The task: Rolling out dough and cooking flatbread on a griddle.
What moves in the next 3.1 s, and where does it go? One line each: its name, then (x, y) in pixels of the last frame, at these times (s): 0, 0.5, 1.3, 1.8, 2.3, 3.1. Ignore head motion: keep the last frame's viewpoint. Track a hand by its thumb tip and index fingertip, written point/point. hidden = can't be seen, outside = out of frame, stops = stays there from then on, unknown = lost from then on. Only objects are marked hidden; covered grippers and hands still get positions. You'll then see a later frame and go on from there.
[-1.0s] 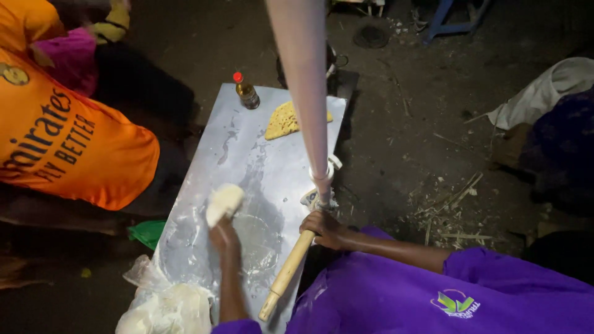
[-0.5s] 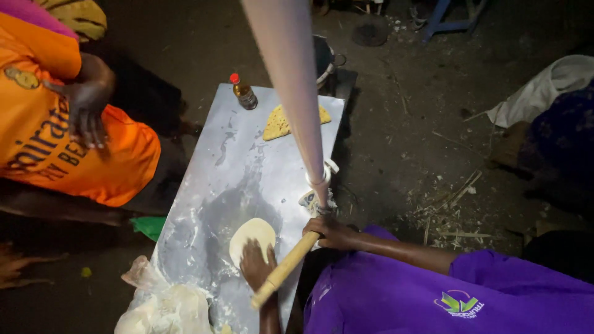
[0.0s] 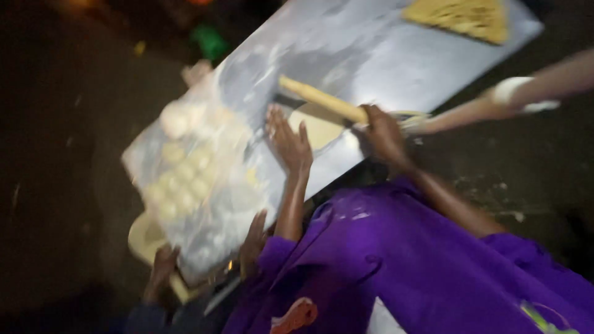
wooden rolling pin: (336, 105) (314, 129) (315, 127) (316, 128) (299, 89) (300, 80)
left hand: (304, 122)/(279, 109) (297, 127)/(273, 114) (296, 130)/(268, 119) (304, 144)/(276, 132) (264, 57)/(238, 49) (269, 59)/(243, 53)
right hand: (351, 128)/(355, 115) (332, 121)/(334, 95) (334, 122)/(336, 93) (339, 128)/(349, 101) (312, 44)/(322, 22) (311, 46)/(317, 20)

